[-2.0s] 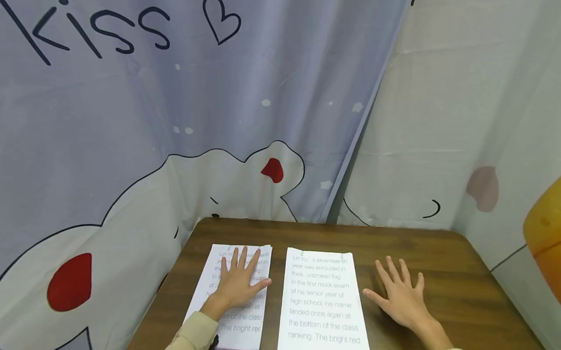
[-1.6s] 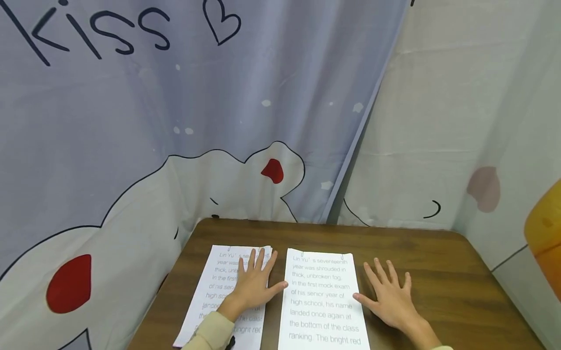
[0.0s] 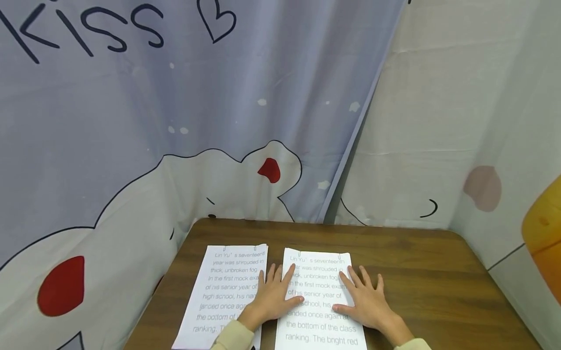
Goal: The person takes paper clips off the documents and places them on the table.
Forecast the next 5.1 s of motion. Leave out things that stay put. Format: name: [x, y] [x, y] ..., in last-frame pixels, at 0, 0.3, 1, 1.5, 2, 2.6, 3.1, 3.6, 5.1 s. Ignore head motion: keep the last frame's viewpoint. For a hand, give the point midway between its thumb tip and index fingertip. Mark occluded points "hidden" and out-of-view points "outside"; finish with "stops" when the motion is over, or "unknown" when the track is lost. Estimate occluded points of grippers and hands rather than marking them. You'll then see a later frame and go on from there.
blue paper clip: [340, 257] [340, 257] [340, 257] [346, 250] [348, 245] [349, 244] [351, 246] stops
green paper clip: [299, 254] [301, 252] [303, 246] [302, 243] [302, 241] [302, 243] [302, 245] [303, 245] [305, 248]
right hand: [333, 287] [332, 290] [334, 277] [342, 246] [343, 244] [342, 245] [344, 246] stops

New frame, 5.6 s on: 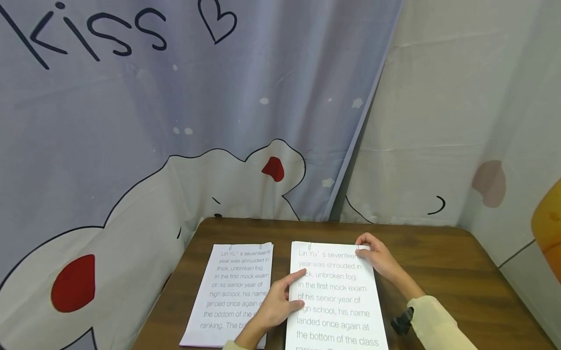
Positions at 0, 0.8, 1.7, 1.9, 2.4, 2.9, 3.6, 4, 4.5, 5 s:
white printed paper stack: [335, 298] [336, 299] [336, 301] [335, 301] [335, 299] [332, 301] [323, 298] stops
blue paper clip: [359, 247] [359, 248] [359, 250] [359, 249] [358, 248] [361, 244] [370, 257] [372, 272] stops
right hand: [351, 247] [352, 247] [352, 249] [352, 248] [352, 247] [357, 242] [365, 256] [366, 269] [366, 273] [365, 256]

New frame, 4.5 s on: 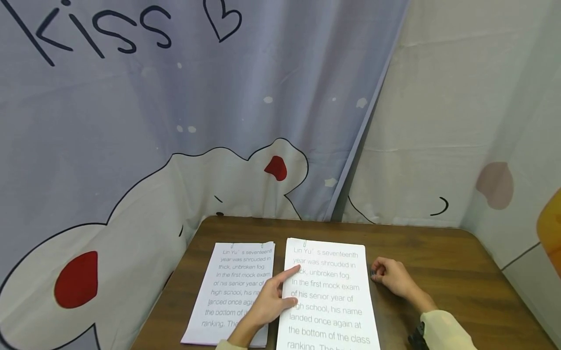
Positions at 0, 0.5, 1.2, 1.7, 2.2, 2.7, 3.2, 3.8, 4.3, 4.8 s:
white printed paper stack: [327, 295] [328, 296] [334, 297] [340, 296] [344, 296] [347, 296] stops
green paper clip: [304, 244] [306, 244] [311, 244] [315, 244] [319, 241] [322, 242] stops
left hand: [295, 281] [296, 283] [301, 282] [306, 282] [310, 281] stops
right hand: [368, 273] [367, 256] [350, 231] [335, 231] [320, 236] [318, 241] stops

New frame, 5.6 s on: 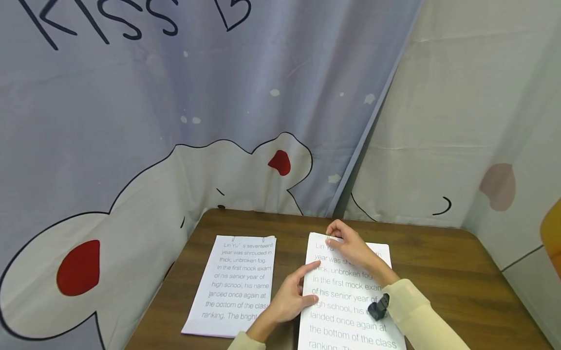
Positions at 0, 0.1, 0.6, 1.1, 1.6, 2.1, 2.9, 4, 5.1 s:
white printed paper stack: [351, 295] [351, 295] [351, 297] [350, 297] [346, 298] [341, 299] [331, 298] [324, 296] [319, 296]
green paper clip: [330, 238] [330, 238] [330, 236] [332, 234] [341, 230] [357, 234] [384, 245] [380, 269] [378, 272]
left hand: [316, 279] [316, 279] [316, 281] [315, 281] [313, 282] [308, 283] [299, 282] [291, 279] [292, 279]
right hand: [323, 236] [323, 236] [325, 234] [327, 233] [336, 229] [351, 234] [378, 244] [373, 267] [371, 271]

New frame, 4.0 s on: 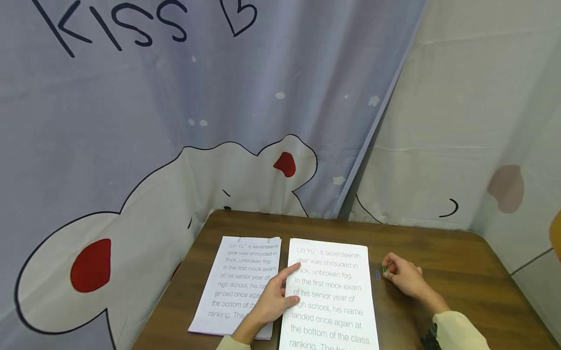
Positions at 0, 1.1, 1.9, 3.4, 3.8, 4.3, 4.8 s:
left hand: [296, 279] [297, 279] [295, 285] [227, 269] [217, 272] stops

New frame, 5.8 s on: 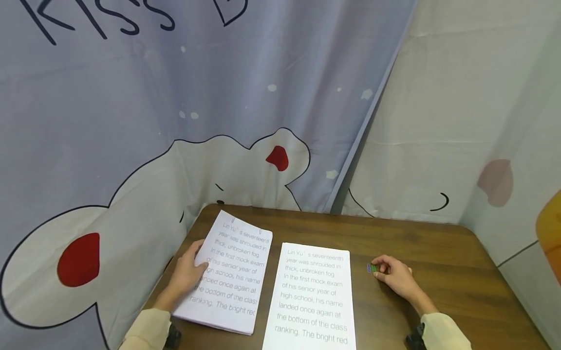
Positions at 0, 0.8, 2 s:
white printed paper stack: [226, 272] [228, 268] [254, 268]
left hand: [205, 249] [204, 245] [228, 245]

